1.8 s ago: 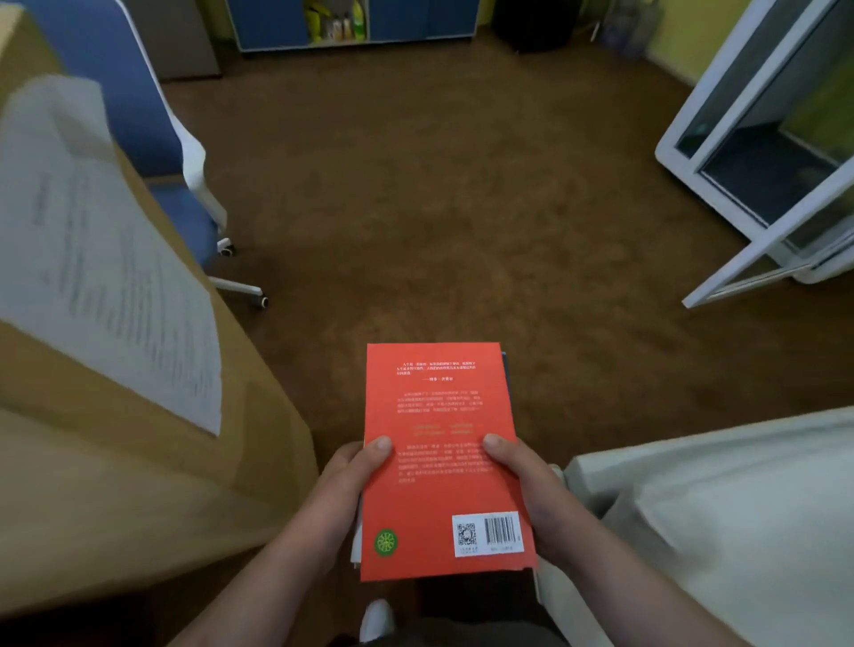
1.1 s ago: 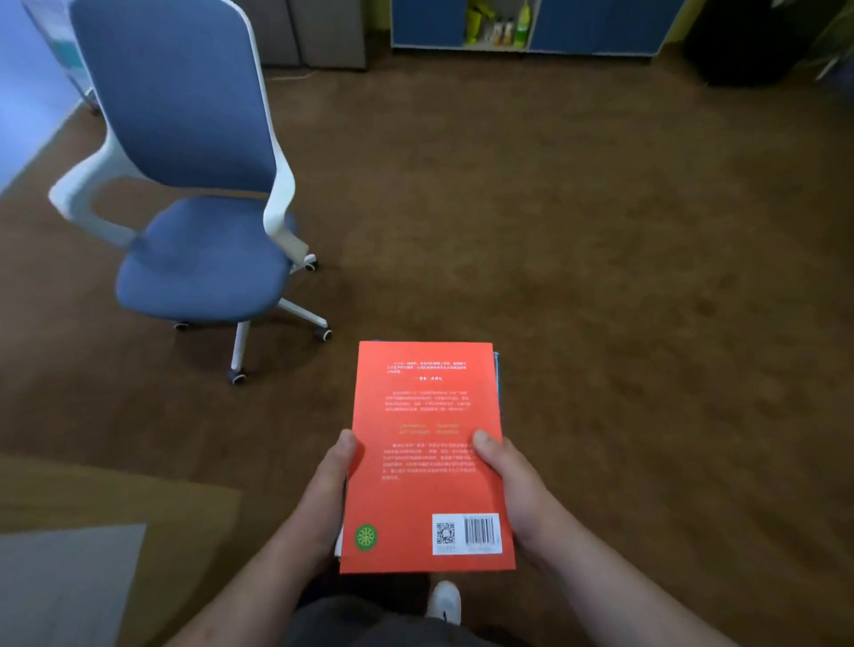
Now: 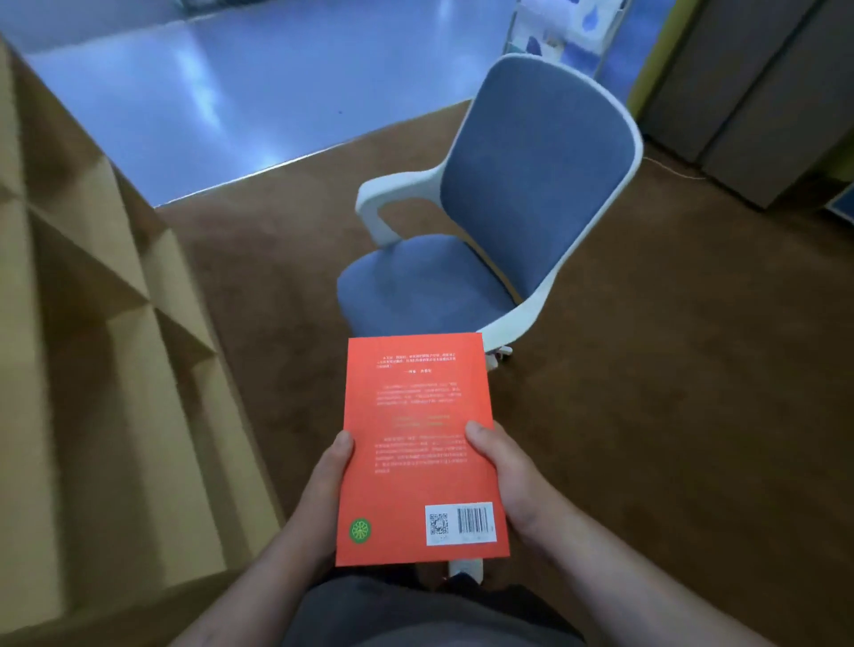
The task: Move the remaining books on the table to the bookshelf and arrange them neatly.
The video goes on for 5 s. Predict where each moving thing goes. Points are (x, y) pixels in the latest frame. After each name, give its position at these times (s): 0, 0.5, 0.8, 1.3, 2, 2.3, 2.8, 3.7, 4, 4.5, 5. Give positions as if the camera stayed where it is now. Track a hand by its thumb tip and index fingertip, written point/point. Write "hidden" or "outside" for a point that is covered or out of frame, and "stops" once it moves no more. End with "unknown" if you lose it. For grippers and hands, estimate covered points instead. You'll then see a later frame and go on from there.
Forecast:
stack of assorted books: (419, 451) (267, 369) (150, 318) (17, 272) outside outside outside outside outside outside outside
red book with cartoon dog: (419, 448) (275, 374) (167, 326) (40, 287) outside outside outside outside outside outside outside
left hand: (353, 434)/(392, 452) (210, 386)/(260, 391) (96, 334)/(151, 347) outside/(9, 299) outside outside outside outside outside outside outside
right hand: (461, 425)/(440, 422) (298, 338)/(293, 348) (177, 289)/(188, 307) (29, 245)/(43, 274) outside outside outside outside outside outside outside

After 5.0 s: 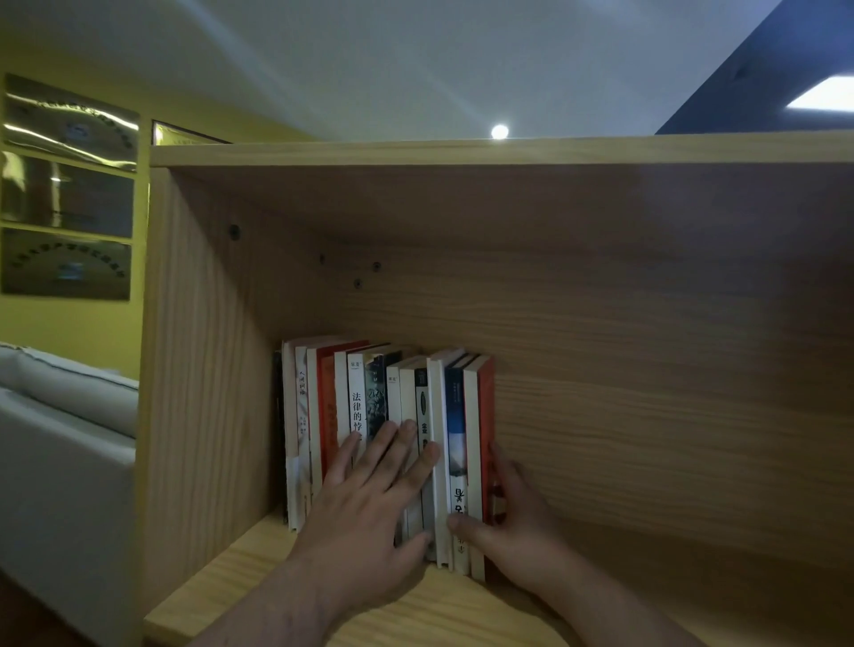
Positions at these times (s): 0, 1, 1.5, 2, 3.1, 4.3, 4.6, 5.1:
stack of assorted books: (430, 460) (390, 473) stops
red book with cartoon dog: (479, 464) (530, 480) (489, 494) (476, 467) (458, 465) stops
white book with gray sketch: (438, 459) (438, 461) (438, 461) (438, 461) (442, 457) (378, 491) (503, 508) (536, 488)
left hand: (431, 541)/(431, 443) (424, 532)/(426, 434) (428, 535)/(426, 436) (424, 554)/(414, 426) (450, 385)/(442, 341) (335, 490)/(330, 439) (421, 518)/(420, 482) (417, 579)/(394, 477)
right hand: (444, 518)/(477, 431) (549, 448)/(536, 444) (477, 458)/(485, 469) (447, 497)/(482, 412) (451, 523)/(480, 433) (471, 450)/(467, 431) (552, 513)/(547, 492) (537, 493)/(544, 497)

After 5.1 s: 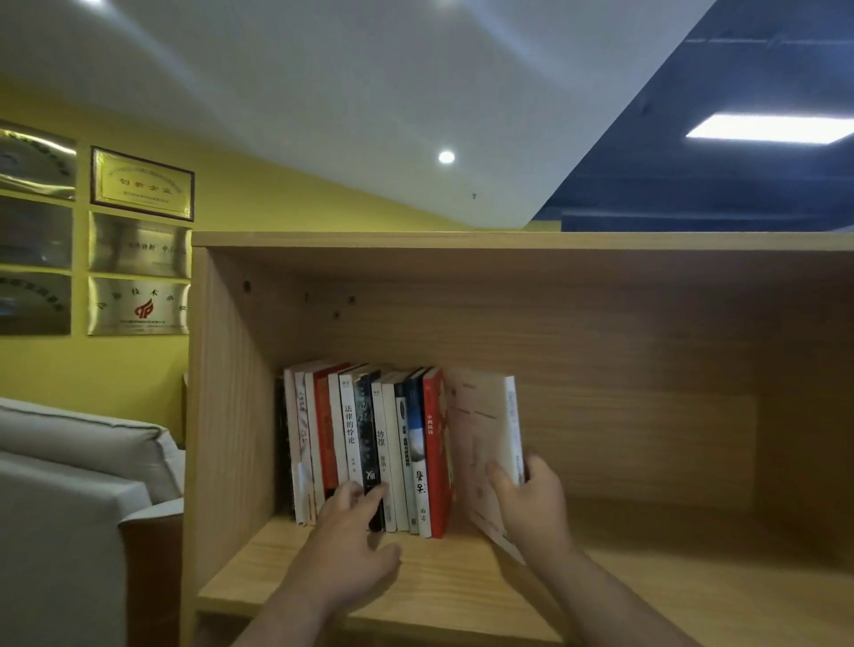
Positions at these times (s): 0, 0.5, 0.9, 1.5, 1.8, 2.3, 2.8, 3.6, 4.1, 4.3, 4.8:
white book with gray sketch: (488, 460) (440, 460) (444, 452) (429, 452) stops
blue book: hidden hidden (401, 454) (399, 452) (392, 451) (369, 462) (317, 481) (377, 481) (511, 460) (475, 464) (445, 461)
left hand: (407, 536)/(382, 467) (400, 526)/(379, 466) (400, 523)/(383, 467) (404, 419)/(392, 374) (388, 412)/(382, 386) (349, 427)/(338, 395) (286, 417)/(267, 386) (354, 474)/(355, 456) (404, 548)/(382, 507) (401, 543)/(379, 501) (401, 537)/(379, 506)
right hand: (490, 465)/(495, 467) (436, 502)/(447, 457) (435, 489)/(454, 443) (439, 486)/(461, 441) (437, 492)/(461, 443) (440, 490)/(461, 442) (439, 494)/(456, 444) (455, 444)/(449, 449) (513, 465)/(513, 464) (465, 472)/(467, 463) (433, 480)/(448, 434)

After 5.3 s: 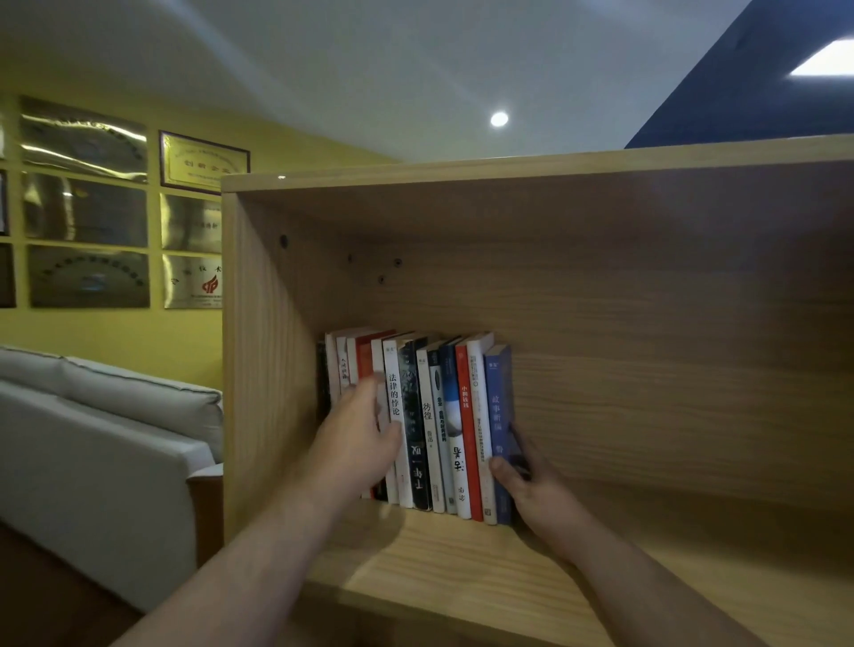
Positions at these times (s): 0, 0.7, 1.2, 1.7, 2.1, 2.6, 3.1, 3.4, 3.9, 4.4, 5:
gray and dark red book: (380, 407) (385, 423) (372, 433) (336, 449) (350, 460) (468, 511) (556, 441) (544, 432) (517, 444) (503, 431) (503, 430)
red paperback with green seal: (352, 367) (352, 367) (352, 367) (352, 367) (352, 367) (352, 367) (352, 367) (352, 367) (352, 367) (352, 367) (364, 406)
left hand: (398, 414)/(382, 356) (381, 373)/(375, 330) (385, 428)/(373, 394) (316, 433)/(317, 414) (307, 442)/(319, 416) (432, 466)/(447, 443) (510, 463)/(491, 407) (534, 373)/(525, 357) (416, 474)/(423, 474) (410, 483)/(408, 464) (359, 376)/(365, 336)
right hand: (492, 459)/(504, 415) (490, 454)/(505, 411) (490, 463)/(501, 429) (488, 474)/(502, 426) (483, 478)/(494, 428) (554, 385)/(538, 390) (645, 473)/(625, 476) (544, 525)/(550, 435) (510, 485)/(504, 454) (491, 473)/(506, 413) (492, 474)/(503, 431)

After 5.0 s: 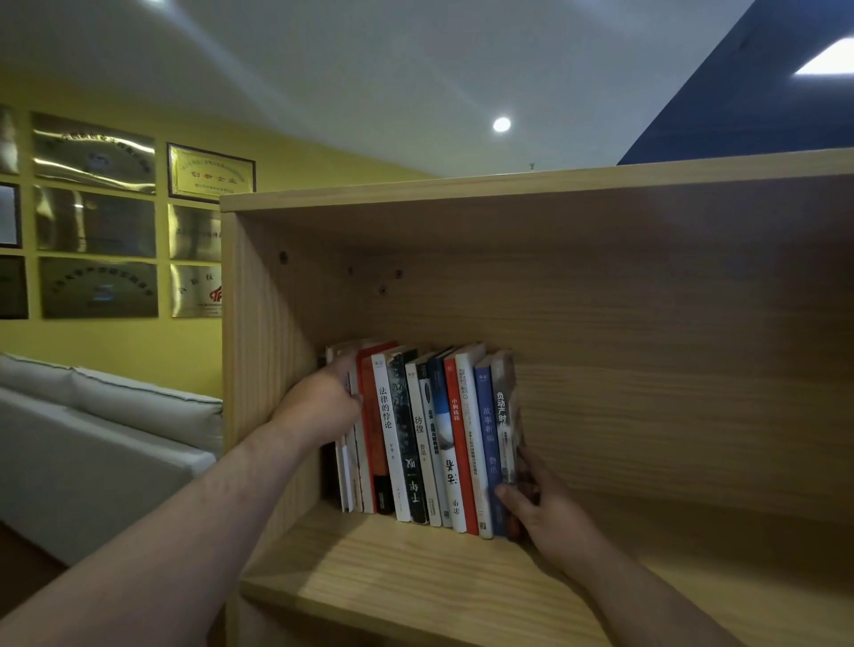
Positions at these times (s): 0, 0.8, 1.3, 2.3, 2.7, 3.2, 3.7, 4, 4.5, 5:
red paperback with green seal: (360, 430) (355, 446) (320, 477) (555, 446) (578, 452) (517, 463) (512, 456) (515, 446) stops
pink book with white band: (340, 460) (340, 460) (340, 460) (340, 460) (340, 460) (340, 460) (340, 460) (340, 460) (359, 423) (364, 410)
left hand: (360, 390)/(366, 349) (352, 401)/(335, 372) (312, 462)/(300, 427) (531, 426)/(503, 409) (569, 385)/(567, 391) (521, 398)/(495, 379) (410, 477)/(369, 405) (395, 470)/(369, 411) (358, 365)/(354, 370) (340, 381)/(338, 358)
right hand: (495, 488)/(506, 444) (495, 485)/(511, 439) (497, 484)/(512, 440) (618, 501)/(605, 459) (560, 559)/(573, 465) (496, 529)/(517, 442) (493, 516)/(520, 425) (496, 504)/(518, 420) (498, 504)/(522, 423) (497, 504)/(521, 426)

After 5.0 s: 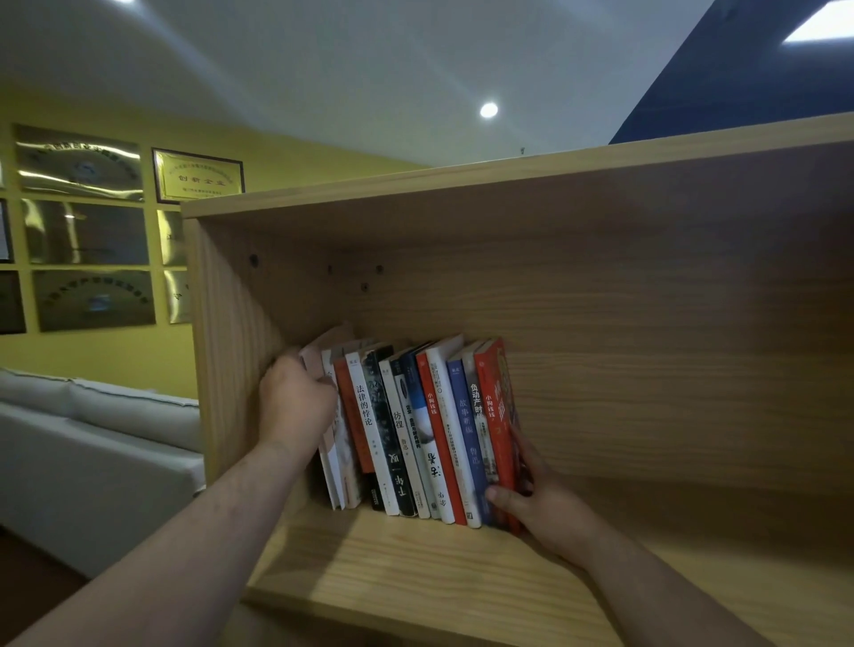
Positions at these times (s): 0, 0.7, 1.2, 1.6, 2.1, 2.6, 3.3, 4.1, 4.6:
stack of assorted books: (403, 434) (403, 434) (403, 434) (403, 434) (403, 434) (403, 434) (371, 436) (384, 432) (386, 430)
red book with cartoon dog: (440, 438) (440, 438) (440, 438) (440, 438) (440, 438) (440, 438) (409, 436) stops
white book with gray sketch: (454, 435) (454, 435) (454, 435) (454, 435) (454, 435) (454, 435) (429, 432) stops
blue book: (470, 442) (470, 442) (470, 442) (470, 442) (470, 442) (470, 442) (445, 439) stops
gray and dark red book: (483, 435) (483, 435) (483, 435) (483, 435) (483, 435) (483, 435) (459, 435) stops
red paperback with green seal: (499, 434) (499, 434) (499, 434) (499, 434) (499, 434) (499, 434) (473, 437) stops
pink book with white band: (322, 414) (253, 488) (486, 493) (608, 446) (517, 444) (501, 437) (480, 434) stops
left hand: (322, 382)/(319, 358) (223, 436)/(236, 418) (413, 430)/(433, 419) (424, 528)/(408, 498) (421, 511)/(397, 482) (377, 467)/(353, 442) (405, 478)/(336, 404) (412, 481)/(333, 405) (410, 525)/(405, 506)
right hand: (483, 495)/(506, 416) (479, 495)/(499, 433) (536, 483)/(529, 485) (638, 458)/(638, 454) (503, 466)/(513, 443) (500, 469)/(503, 445) (468, 495)/(476, 421) (459, 509)/(485, 414) (474, 470)/(482, 430)

